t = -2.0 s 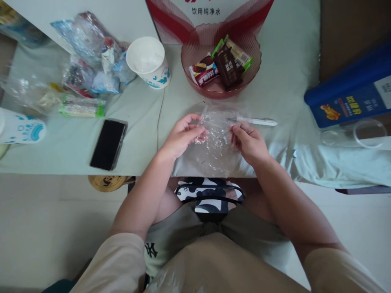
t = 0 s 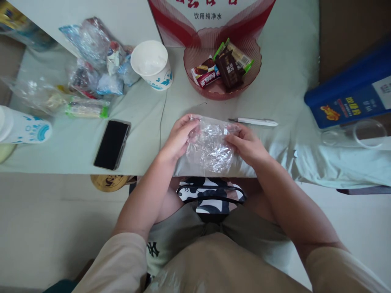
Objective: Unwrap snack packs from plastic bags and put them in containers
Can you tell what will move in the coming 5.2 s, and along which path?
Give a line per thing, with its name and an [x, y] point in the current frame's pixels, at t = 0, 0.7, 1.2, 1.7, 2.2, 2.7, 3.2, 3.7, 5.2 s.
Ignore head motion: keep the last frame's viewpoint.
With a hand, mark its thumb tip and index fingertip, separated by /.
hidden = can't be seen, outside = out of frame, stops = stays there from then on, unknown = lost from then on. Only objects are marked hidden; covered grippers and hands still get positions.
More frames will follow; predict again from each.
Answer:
clear plastic wrap: [211, 144] [219, 129] [220, 134] [218, 131] [219, 126] [218, 135] [218, 140] [219, 140] [158, 64]
left hand: [201, 120]/[198, 122] [210, 123]/[203, 126] [202, 125]/[197, 126] [203, 130]/[198, 121] [210, 130]/[207, 121] [217, 130]/[213, 126] [220, 142]/[217, 136] [216, 145]/[215, 143] [158, 66]/[158, 64]
right hand: [224, 135]/[227, 131] [230, 126]/[235, 131] [239, 126]/[241, 127] [229, 131]/[235, 122] [226, 134]/[235, 137] [222, 131]/[227, 127] [220, 137]/[227, 127] [221, 141]/[223, 135] [215, 139]/[216, 144]

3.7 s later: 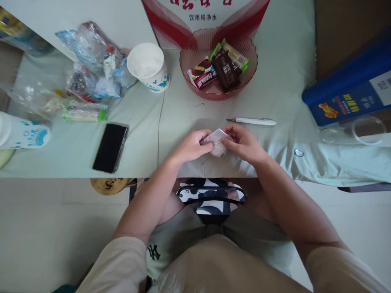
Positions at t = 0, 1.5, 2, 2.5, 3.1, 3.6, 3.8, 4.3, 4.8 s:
clear plastic wrap: [217, 141] [155, 66] hidden hidden hidden hidden hidden hidden hidden
clear plastic wrap: [125, 74] [125, 74] [125, 74] [125, 74] [125, 74] [135, 72] [128, 92] [210, 124] [202, 113]
blue snack pack: [125, 74] [125, 74] [125, 74] [125, 74] [125, 74] [135, 72] [127, 92] [210, 124] [201, 113]
left hand: [215, 146]/[213, 144] [154, 68]/[154, 67] [164, 65]/[155, 59] unknown
right hand: [219, 141]/[221, 136] [213, 140]/[214, 145] [213, 141]/[214, 145] [215, 139]/[216, 144] [215, 144]/[215, 148] [214, 143]/[215, 147] [215, 144]/[215, 148] [224, 136]/[224, 135] [246, 127]/[244, 119]

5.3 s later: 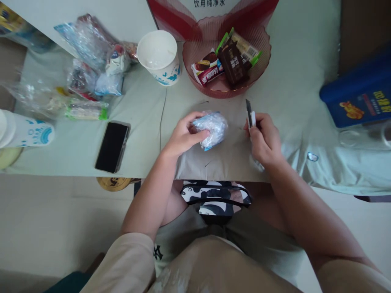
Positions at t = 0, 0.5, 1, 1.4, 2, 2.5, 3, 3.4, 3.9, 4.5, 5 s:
clear plastic wrap: [211, 130] [221, 143] [221, 116] [220, 119] [213, 112] [207, 121] [213, 132] [212, 135] [213, 139] [217, 131] [214, 134]
blue snack pack: [210, 130] [219, 143] [218, 116] [216, 118] [208, 112] [205, 121] [211, 132] [209, 135] [213, 139] [214, 132] [214, 134]
white utility knife: [253, 129] [241, 135] [235, 131] [231, 128] [230, 130] [248, 124] [245, 128] stops
left hand: [212, 133]/[207, 120] [216, 131]/[217, 121] [216, 126]/[209, 103] [220, 132]/[211, 103] [215, 125]/[203, 99] [207, 129]/[197, 105] [215, 148]/[213, 124] [202, 122]/[202, 124] [203, 125]/[201, 123] [181, 116]/[187, 114] [182, 127]/[189, 123]
right hand: [247, 126]/[243, 125] [225, 142]/[224, 134] unknown

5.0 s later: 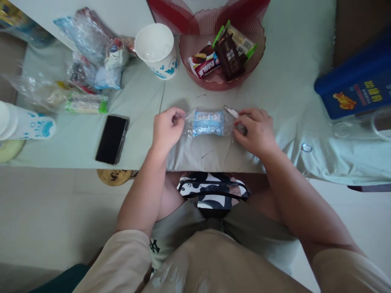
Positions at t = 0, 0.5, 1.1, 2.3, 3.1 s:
clear plastic wrap: [209, 124] [210, 123] [201, 142] [195, 145] [199, 135]
blue snack pack: [208, 124] [207, 124] [203, 137] [209, 139] [242, 125]
left hand: [179, 120]/[186, 116] [186, 130]/[185, 123] [188, 165]/[191, 169] [188, 125]/[189, 137] [172, 113]/[170, 127]
right hand: [235, 128]/[233, 123] [243, 133]/[241, 134] [233, 141]/[228, 144] [211, 150]/[211, 136] [227, 140]/[236, 114]

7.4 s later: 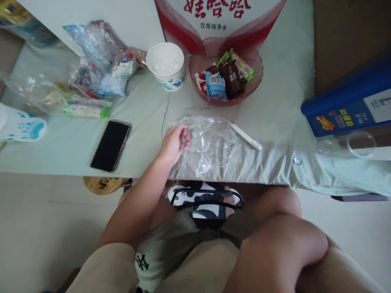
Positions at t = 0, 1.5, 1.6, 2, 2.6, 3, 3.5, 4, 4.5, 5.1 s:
clear plastic wrap: [206, 146] [203, 147] [201, 147] [194, 145] [220, 137] [217, 133] [220, 136] [209, 135] [224, 137] [218, 139]
left hand: [186, 125]/[182, 135] [184, 120]/[180, 134] [183, 117]/[180, 132] [171, 114]/[180, 133] [188, 113]/[182, 129] [178, 119]/[174, 135] [188, 123]/[181, 128] [171, 119]/[169, 124] [176, 121]/[179, 130] [184, 121]/[183, 114]

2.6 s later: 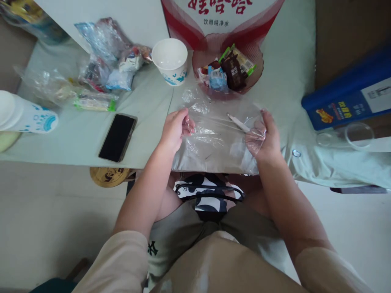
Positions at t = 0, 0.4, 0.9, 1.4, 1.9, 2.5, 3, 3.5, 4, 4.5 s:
clear plastic wrap: [221, 129] [217, 124] [220, 127] [211, 126] [224, 128] [219, 131] [221, 152] [225, 171] [208, 171] [218, 153]
left hand: [190, 105]/[185, 120] [180, 111]/[177, 126] [190, 114]/[184, 119] [174, 110]/[172, 116] [179, 111]/[182, 120] [186, 114]/[185, 107] [198, 130]/[200, 128] [211, 136]/[211, 131] [208, 130]/[208, 125] [205, 134]/[203, 121]
right hand: [264, 111]/[253, 115] [250, 125]/[264, 107] [261, 117]/[265, 107] [259, 120]/[253, 120] [274, 121]/[267, 122] [254, 125]/[263, 107] [251, 125]/[250, 124] [220, 147]/[212, 134] [221, 165]/[202, 172] [219, 149]/[225, 149]

